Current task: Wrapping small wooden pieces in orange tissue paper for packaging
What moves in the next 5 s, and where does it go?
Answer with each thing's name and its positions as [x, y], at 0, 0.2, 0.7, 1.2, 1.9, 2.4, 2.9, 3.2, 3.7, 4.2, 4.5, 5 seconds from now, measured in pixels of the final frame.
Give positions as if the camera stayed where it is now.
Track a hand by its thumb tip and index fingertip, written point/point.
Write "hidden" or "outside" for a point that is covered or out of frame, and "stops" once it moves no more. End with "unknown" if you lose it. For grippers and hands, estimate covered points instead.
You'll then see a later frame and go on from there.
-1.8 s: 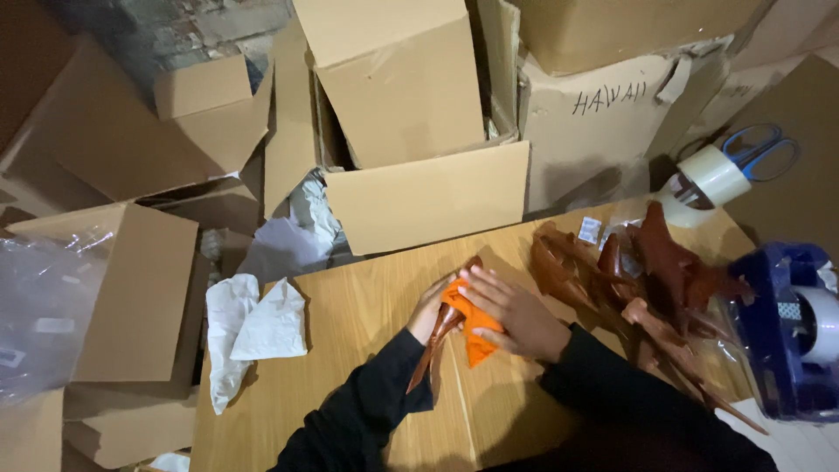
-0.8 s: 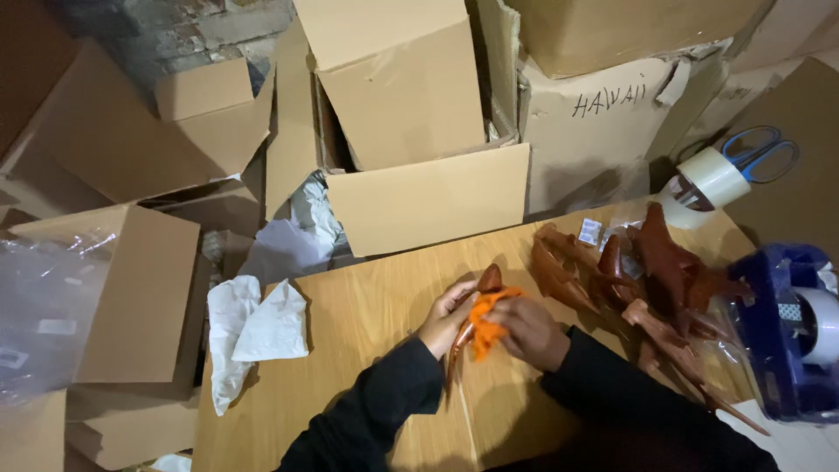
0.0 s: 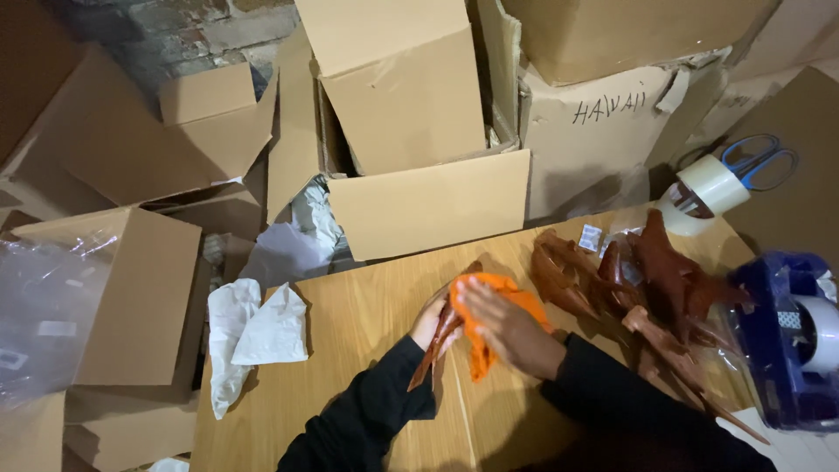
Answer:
carved wooden shark figurine: [447, 321] [444, 323] [448, 306] [438, 307] [448, 308] [444, 314] [440, 316] [449, 307] [451, 331] [461, 326] [458, 333] [458, 337]
orange cloth: [493, 315] [489, 316] [480, 342] [479, 337] [481, 337] [483, 337] [480, 336] [466, 349] [473, 339] [503, 305] [487, 323] [493, 319]
left hand: [459, 302]/[469, 282] [456, 290]/[469, 279] [442, 294]/[461, 309] [419, 278]/[450, 297] [440, 284]/[477, 287] [432, 281]/[470, 289] [431, 282]/[466, 288] [444, 286]/[478, 296] [459, 287]/[485, 296] [471, 280]/[485, 296] [473, 281]/[490, 297] [468, 292]/[486, 297]
right hand: [477, 329]/[458, 301] [471, 336]/[453, 308] [456, 388]/[429, 375] [457, 389]/[427, 366] [456, 378]/[430, 349] [457, 376]/[429, 358] [458, 374]/[432, 364] [470, 347]/[446, 329] [479, 332]/[465, 309] [515, 287]/[516, 269] [495, 312]/[474, 294] [499, 304]/[481, 284]

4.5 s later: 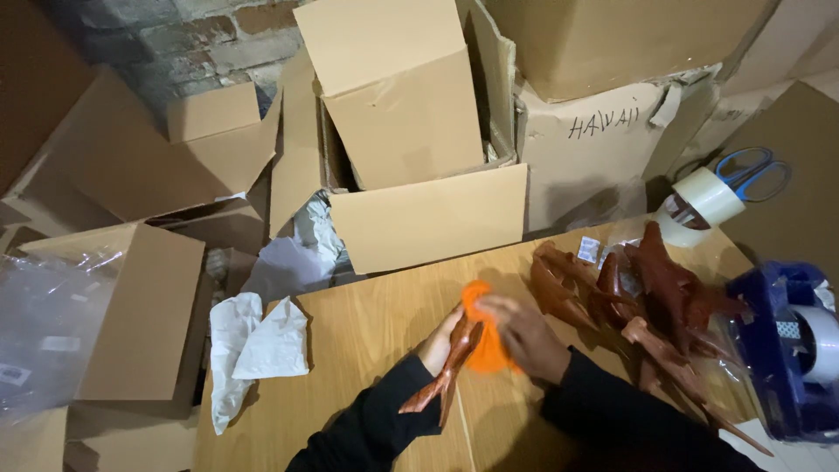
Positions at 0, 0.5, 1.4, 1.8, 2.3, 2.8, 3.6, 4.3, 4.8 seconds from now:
orange cloth: [488, 333] [495, 329] [475, 321] [487, 326] [482, 319] [487, 326] [480, 312] [476, 327] [482, 324]
left hand: [474, 292]/[491, 308] [469, 303]/[487, 308] [453, 300]/[478, 307] [449, 301]/[475, 311] [453, 299]/[476, 325] [451, 299]/[474, 321] [445, 297]/[475, 314] [445, 294]/[482, 311] [449, 297]/[486, 312]
right hand: [496, 322]/[475, 304] [500, 314]/[481, 295] [486, 341]/[468, 330] [492, 324]/[475, 307] [479, 325]/[467, 321] [490, 313]/[480, 307] [483, 338]/[470, 322] [481, 340]/[469, 329] [490, 348]/[472, 333]

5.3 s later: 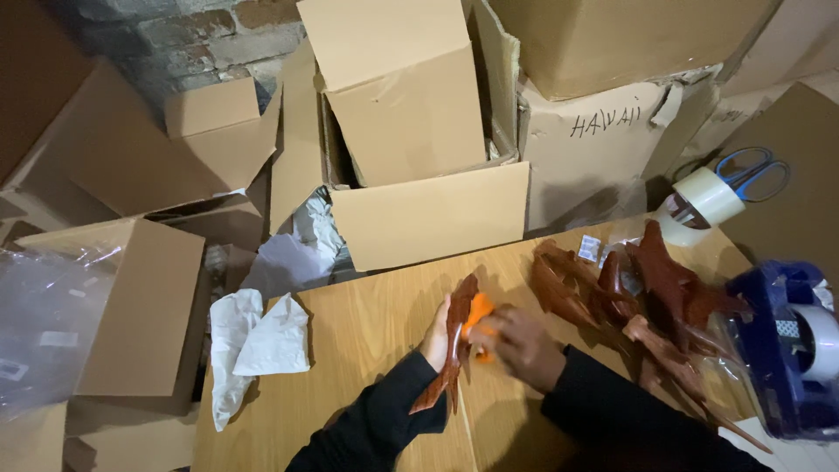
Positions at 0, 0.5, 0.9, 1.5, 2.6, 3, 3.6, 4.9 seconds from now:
carved wooden shark figurine: [456, 338] [449, 340] [446, 338] [436, 336] [445, 335] [444, 340] [456, 342] [465, 360]
orange cloth: [478, 319] [484, 312] [491, 310] [493, 329] [494, 328] [478, 318] [499, 333] [483, 318]
left hand: [448, 295]/[484, 314] [458, 289]/[480, 312] [454, 299]/[483, 318] [441, 306]/[469, 322] [443, 291]/[467, 325] [451, 295]/[477, 323] [462, 308]/[485, 325] [486, 348]/[491, 313]
right hand: [486, 340]/[470, 330] [487, 329]/[475, 318] [492, 326]/[476, 306] [496, 320]/[478, 303] [498, 309]/[486, 298] [484, 330]/[475, 334] [497, 308]/[485, 298] [487, 339]/[475, 328]

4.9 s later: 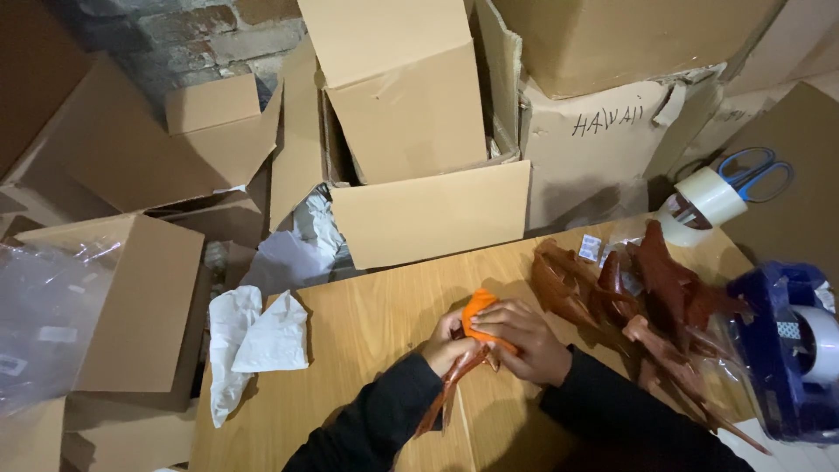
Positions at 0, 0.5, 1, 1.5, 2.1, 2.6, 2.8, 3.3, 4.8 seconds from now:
carved wooden shark figurine: [464, 361] [470, 350] [461, 354] [452, 351] [457, 348] [449, 361] [450, 354] [446, 345] [470, 322]
orange cloth: [482, 319] [495, 320] [475, 310] [476, 310] [476, 307] [486, 326] [485, 322] [473, 322] [499, 331]
left hand: [485, 348]/[491, 313] [487, 344]/[475, 304] [485, 341]/[478, 301] [462, 324]/[472, 299] [461, 304]/[470, 299] [444, 297]/[450, 304] [436, 290]/[444, 295] [425, 290]/[456, 316] [478, 323]/[456, 286]
right hand: [487, 340]/[474, 329] [492, 314]/[481, 302] [486, 334]/[472, 315] [491, 333]/[474, 316] [488, 338]/[473, 323] [475, 365]/[457, 356] [471, 370]/[456, 360] [472, 354]/[443, 341] [494, 315]/[488, 302]

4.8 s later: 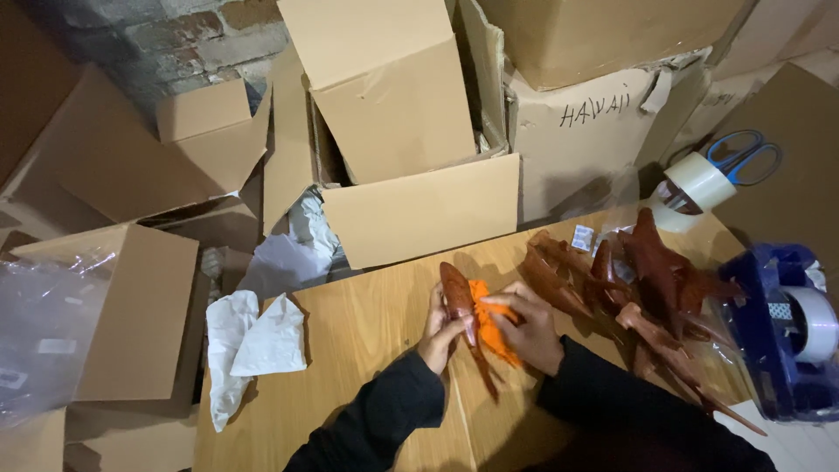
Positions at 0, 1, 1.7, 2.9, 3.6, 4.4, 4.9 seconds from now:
carved wooden shark figurine: [464, 317] [487, 307] [477, 315] [475, 305] [468, 302] [463, 298] [466, 321]
orange cloth: [492, 325] [509, 295] [500, 315] [502, 310] [492, 304] [495, 301] [477, 304]
left hand: [472, 319]/[449, 283] [492, 335]/[442, 274] [487, 328]/[471, 282] [480, 319]/[472, 279] [477, 321]/[465, 280] [469, 313]/[453, 275] [461, 313]/[463, 285]
right hand: [487, 309]/[479, 297] [497, 291]/[496, 281] [499, 301]/[489, 283] [496, 282]/[484, 265] [479, 305]/[473, 275] [497, 300]/[491, 269] [484, 305]/[472, 289]

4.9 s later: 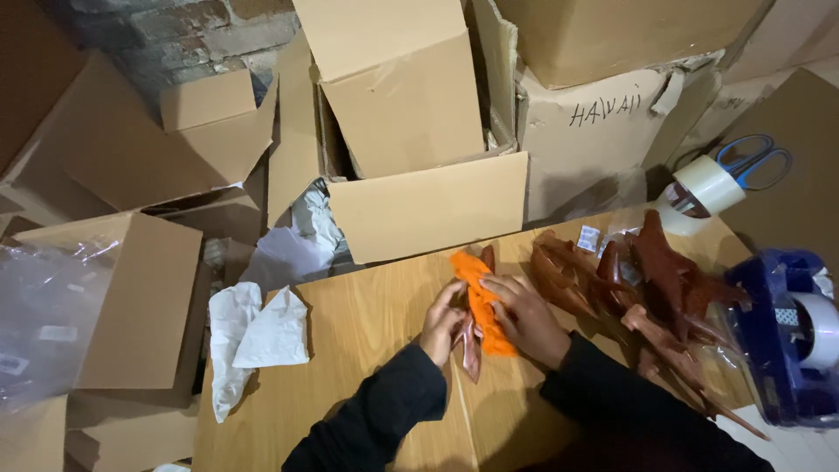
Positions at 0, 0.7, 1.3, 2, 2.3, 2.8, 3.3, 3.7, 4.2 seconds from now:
carved wooden shark figurine: [471, 321] [478, 299] [475, 294] [469, 316] [477, 296] [478, 319] [477, 322] [482, 312] [483, 329]
orange cloth: [482, 304] [468, 318] [463, 315] [476, 305] [468, 318] [477, 302] [480, 284] [489, 285] [484, 300]
left hand: [466, 313]/[468, 285] [436, 286]/[467, 277] [442, 286]/[455, 278] [451, 282]/[463, 268] [459, 292]/[467, 274] [484, 325]/[472, 278] [487, 323]/[481, 284] [485, 327]/[477, 288] [494, 339]/[490, 300]
right hand: [490, 305]/[478, 289] [474, 343]/[459, 325] [476, 331]/[460, 322] [483, 313]/[471, 305] [473, 331]/[464, 320] [487, 301]/[483, 293] [489, 300]/[482, 277] [503, 294]/[483, 276] [504, 291]/[496, 287]

